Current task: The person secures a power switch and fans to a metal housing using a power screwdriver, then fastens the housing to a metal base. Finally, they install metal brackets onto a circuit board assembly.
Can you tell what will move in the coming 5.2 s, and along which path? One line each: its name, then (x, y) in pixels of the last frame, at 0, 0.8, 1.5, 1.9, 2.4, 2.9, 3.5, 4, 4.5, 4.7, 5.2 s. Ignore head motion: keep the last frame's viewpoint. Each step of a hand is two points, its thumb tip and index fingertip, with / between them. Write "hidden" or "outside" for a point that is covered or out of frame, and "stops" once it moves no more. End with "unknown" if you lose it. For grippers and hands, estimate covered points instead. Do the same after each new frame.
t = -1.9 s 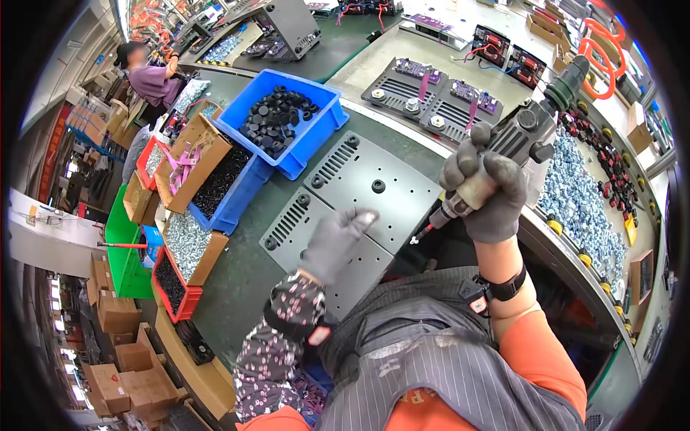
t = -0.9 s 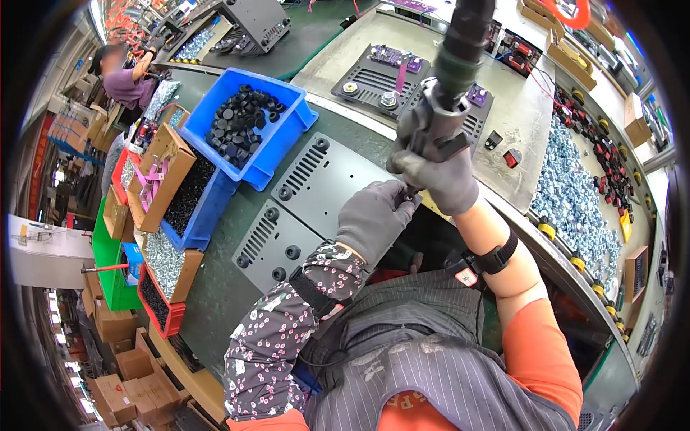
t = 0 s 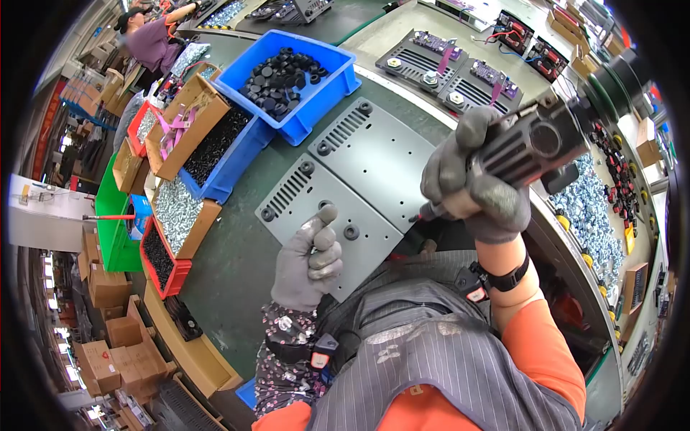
pneumatic power screwdriver: (528, 151) (445, 241) (504, 183) (519, 157) (438, 128) (450, 108) (451, 162) (415, 168) (408, 196) (417, 195) (433, 208)
round black rubber foot: (351, 232) (351, 232) (351, 232) (380, 228) (393, 217) (402, 220) hidden hidden hidden hidden hidden
handful of silver screws: hidden hidden hidden hidden hidden (337, 228) (316, 261) (319, 271) (331, 274) (331, 276) hidden
left hand: (313, 220)/(334, 209) (332, 252)/(363, 277) (363, 257)/(382, 257) (384, 237)/(378, 216) (405, 226)/(394, 214) (335, 196)/(343, 189) (311, 244)/(327, 226) (313, 249)/(328, 237) (317, 251)/(348, 245) stops
right hand: (478, 189)/(468, 129) (387, 297)/(390, 201) (499, 198)/(472, 149) (483, 181)/(473, 145) (393, 188)/(392, 158) (400, 188)/(389, 140) (408, 219)/(389, 154) (382, 221)/(359, 156) (350, 247)/(343, 180) (357, 239)/(357, 175) (378, 246)/(378, 176)

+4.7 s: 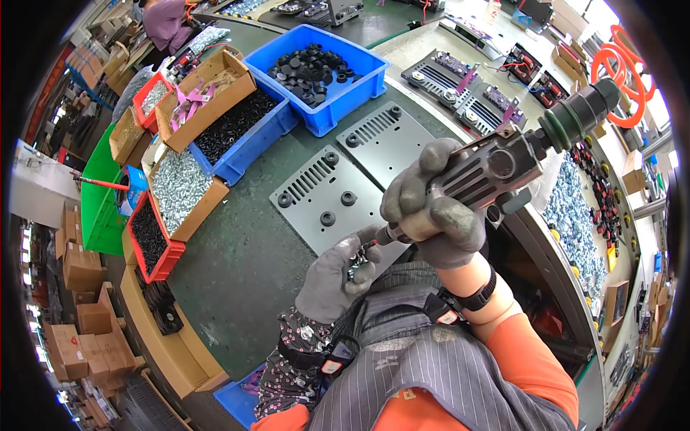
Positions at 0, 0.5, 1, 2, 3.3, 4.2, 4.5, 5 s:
pneumatic power screwdriver: (487, 172) (503, 181) (522, 185) (494, 159) (495, 162) (473, 172) (459, 206) (374, 221)
round black rubber foot: (348, 198) (348, 198) (348, 198) (410, 231) hidden hidden hidden hidden
round black rubber foot: (328, 219) (328, 219) (328, 219) (328, 219) (328, 219) (325, 219) (342, 285) (350, 282)
left hand: (350, 238)/(375, 234) (353, 238)/(375, 235) (365, 238)/(394, 239) (412, 239)/(406, 225) (342, 242)/(354, 233) (332, 227)/(320, 206) (347, 288)/(344, 272) (360, 288)/(350, 273)
right hand: (439, 204)/(428, 155) (464, 208)/(451, 155) (497, 222)/(476, 172) (441, 198)/(441, 158) (446, 203)/(431, 138) (468, 195)/(438, 162) (410, 259)/(402, 207) (327, 283)/(325, 264)

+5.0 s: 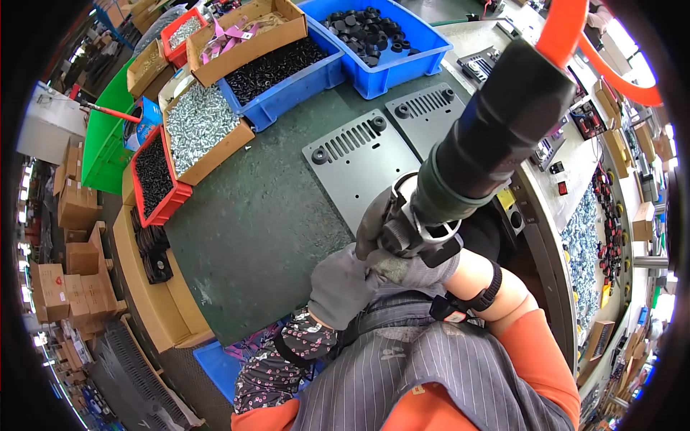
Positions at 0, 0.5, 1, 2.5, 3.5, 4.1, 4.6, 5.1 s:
pneumatic power screwdriver: (437, 199) (514, 196) (525, 198) (406, 244) (456, 293) (495, 301) (496, 287) (495, 280)
small black screw: hidden hidden hidden hidden (368, 231) (451, 238) (466, 225) (464, 220)
left hand: (386, 268)/(378, 249) (270, 166)/(285, 162) (171, 106)/(175, 101) (157, 176)/(153, 173) (345, 220)/(365, 227) (453, 221)/(442, 232) (383, 190)/(396, 180) (378, 183)/(389, 180)
right hand: (370, 258)/(371, 236) (430, 271)/(433, 220) (488, 247)/(477, 185) (404, 274)/(387, 241) (462, 337)/(442, 291) (497, 335)/(484, 297) (494, 314)/(490, 282) (492, 304)/(491, 274)

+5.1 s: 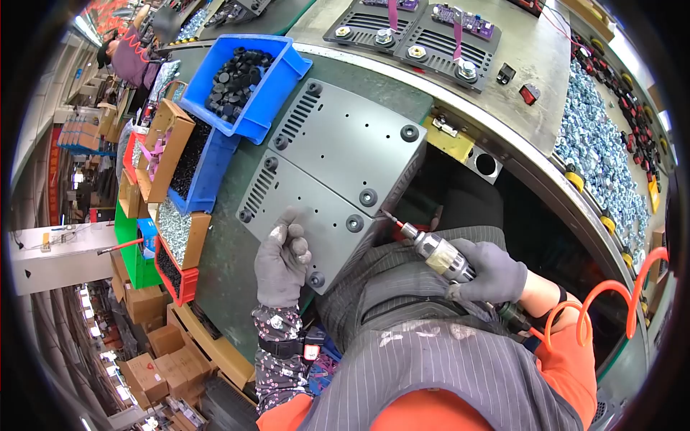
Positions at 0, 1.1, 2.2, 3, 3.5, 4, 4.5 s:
pneumatic power screwdriver: (453, 264) (381, 306) (418, 288) (411, 274) (410, 271) (528, 223) (507, 158)
gray L-shaped metal housing: (313, 215) (313, 215) (295, 237) (280, 236) (285, 231) (284, 241) (285, 241)
round black rubber foot: (355, 223) (355, 223) (372, 221) hidden hidden hidden hidden
round black rubber foot: (317, 279) hidden (331, 282) hidden hidden hidden hidden
small black screw: (385, 212) (284, 273) (305, 231) (293, 224) (286, 221) hidden hidden
left hand: (276, 225)/(292, 212) (272, 268)/(290, 260) (344, 310)/(334, 302) (288, 256)/(262, 255) (285, 256)/(263, 253) (264, 301)/(254, 278) (304, 306)/(289, 289)
right hand: (452, 295)/(449, 256) (380, 351)/(368, 302) (424, 346)/(401, 289) (416, 335)/(396, 272) (406, 329)/(392, 267) (515, 261)/(519, 229) (525, 160)/(504, 179)

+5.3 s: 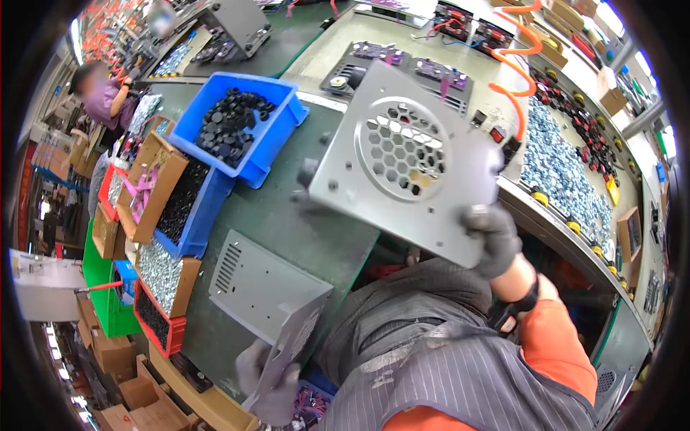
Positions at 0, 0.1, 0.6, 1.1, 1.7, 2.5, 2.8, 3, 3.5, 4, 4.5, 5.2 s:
gray L-shaped metal housing: (404, 167) (401, 187) (345, 204) (321, 188) (347, 174) (347, 174) (356, 197) (362, 196) (358, 199) (310, 181) stops
gray L-shaped metal housing: (270, 302) (269, 304) (261, 302) (269, 270) (347, 289) (347, 289) (347, 289) (347, 289) (347, 289) (347, 289) (347, 289) (300, 269)
red and black power switch: (497, 134) (497, 134) (497, 134) (497, 134) (504, 130) (436, 151) (410, 151) (411, 150) (397, 137) (402, 140) stops
red and black power switch: (479, 119) (479, 119) (479, 119) (479, 119) (479, 119) (479, 119) (479, 119) (479, 119) (479, 119) (479, 119) (520, 123) (336, 287)
left hand: (298, 360)/(267, 347) (309, 354)/(282, 339) (307, 353)/(302, 344) (328, 320)/(322, 309) (250, 332)/(234, 310) (343, 181)/(331, 148) (405, 182)/(368, 157) (407, 182)/(372, 159) (398, 151)/(363, 159) (335, 153)/(312, 125) (250, 264)/(240, 236) (333, 342)/(298, 309)
right hand: (469, 214)/(444, 199) (478, 215)/(455, 177) (418, 209)/(424, 121) (389, 160)/(391, 84) (505, 140)/(504, 120) (456, 179)/(439, 158) (426, 169)/(425, 147) (427, 169)/(421, 152) (407, 148)/(401, 100) (542, 113)/(549, 96) (518, 135)/(516, 124) (361, 304)/(348, 292)

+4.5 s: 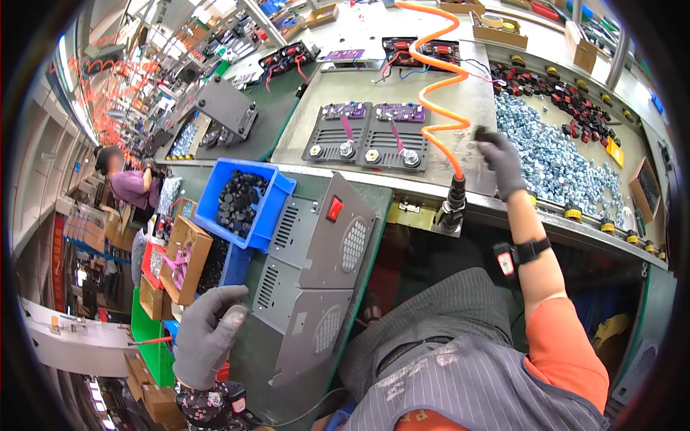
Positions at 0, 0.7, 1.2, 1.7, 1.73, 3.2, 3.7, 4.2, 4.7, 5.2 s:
gray L-shaped metal housing: (302, 318) (287, 312) (283, 306) (279, 301) (280, 302) (302, 311) stops
red and black power switch: (480, 134) (313, 321) (307, 320) (293, 315) stops
square black cooling fan: hidden hidden hidden hidden hidden (238, 419) (248, 419) (218, 408) (296, 262) (320, 227)
square black cooling fan: hidden hidden hidden hidden hidden hidden hidden (237, 413) (286, 294) (298, 303)
left hand: (243, 309)/(241, 293) (303, 358)/(281, 337) (308, 340)/(280, 346) (298, 330)/(280, 341) (299, 329)/(280, 340) (248, 420)/(239, 425) (256, 416)/(256, 424) (220, 426)/(225, 415) (264, 295)/(273, 288) (218, 286)/(212, 280)
right hand: (480, 147)/(477, 136) (324, 332)/(324, 325) (320, 327)/(331, 310) (312, 321)/(296, 292) (310, 322)/(298, 292) (305, 280)/(324, 269) (310, 278)/(327, 265) (281, 314)/(302, 283) (465, 208)/(449, 181) (476, 180)/(467, 193)

